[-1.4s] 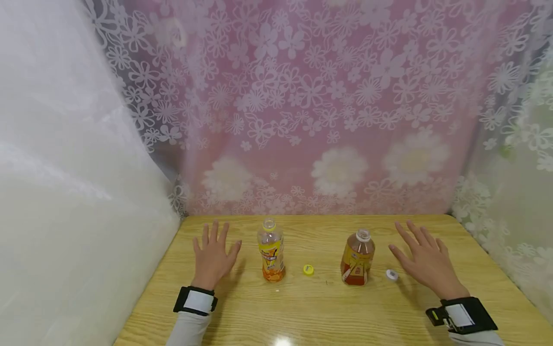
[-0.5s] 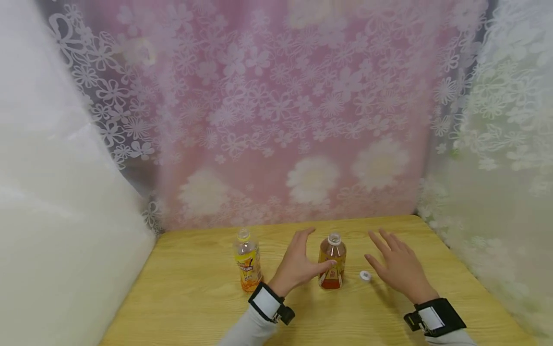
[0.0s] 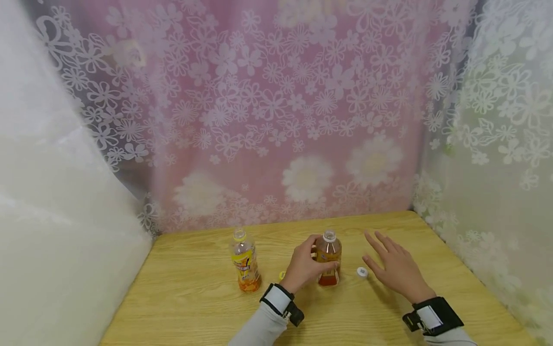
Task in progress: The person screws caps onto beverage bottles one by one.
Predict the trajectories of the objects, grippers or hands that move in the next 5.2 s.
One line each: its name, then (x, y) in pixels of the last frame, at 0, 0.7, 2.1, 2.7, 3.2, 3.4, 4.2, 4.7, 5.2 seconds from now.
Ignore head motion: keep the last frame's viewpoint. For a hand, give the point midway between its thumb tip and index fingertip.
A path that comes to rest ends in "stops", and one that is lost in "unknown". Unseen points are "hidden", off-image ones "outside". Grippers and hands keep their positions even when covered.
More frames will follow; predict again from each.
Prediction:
square bottle of amber tea: (328, 259) (281, 273) (289, 279) (287, 279) (287, 280) (287, 280) (291, 285) stops
white bottle cap: (362, 272) (354, 269) (283, 240) (281, 247) (282, 250) (280, 251) (285, 254) stops
left hand: (336, 249) (288, 262) (294, 265) (292, 266) (293, 268) (292, 267) (296, 271) stops
right hand: (367, 246) (352, 268) (284, 241) (279, 250) (276, 245) (283, 250) (286, 254) stops

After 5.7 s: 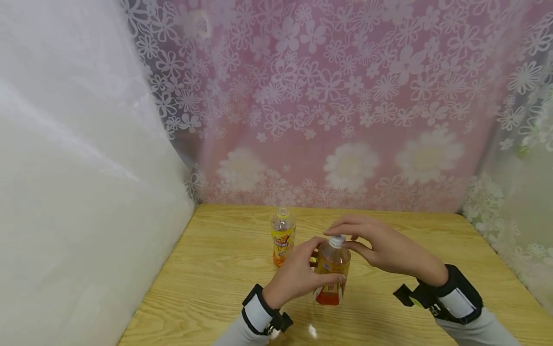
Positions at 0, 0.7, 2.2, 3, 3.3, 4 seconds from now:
square bottle of amber tea: (332, 273) (331, 275) (337, 281) (333, 279) (317, 277) (221, 204)
white bottle cap: (337, 240) (340, 237) (343, 245) (340, 242) (317, 242) (220, 179)
left hand: (342, 260) (344, 260) (347, 265) (346, 263) (324, 258) (225, 193)
right hand: (337, 241) (339, 241) (342, 245) (338, 245) (339, 242) (355, 254)

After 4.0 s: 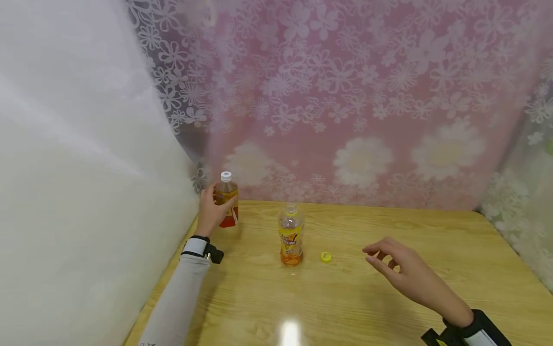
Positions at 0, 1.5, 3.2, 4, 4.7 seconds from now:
round bottle with yellow-orange label: (291, 235) (295, 238) (345, 271) stops
yellow bottle cap: (326, 257) (326, 257) hidden (351, 233) (349, 238)
left hand: (232, 190) (301, 222) (356, 251) (359, 255) (359, 257)
right hand: (367, 255) (373, 274) unknown

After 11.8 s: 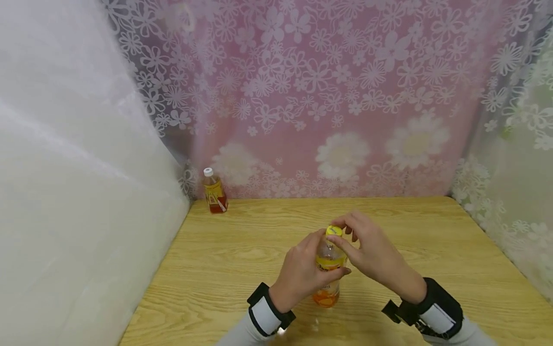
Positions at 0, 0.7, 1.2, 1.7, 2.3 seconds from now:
round bottle with yellow-orange label: (329, 268) (328, 271) (330, 271) (326, 270) (312, 252)
yellow bottle cap: (334, 233) (340, 235) (337, 237) (335, 234) (317, 221)
left hand: (342, 249) (346, 251) (347, 254) (344, 251) (327, 235)

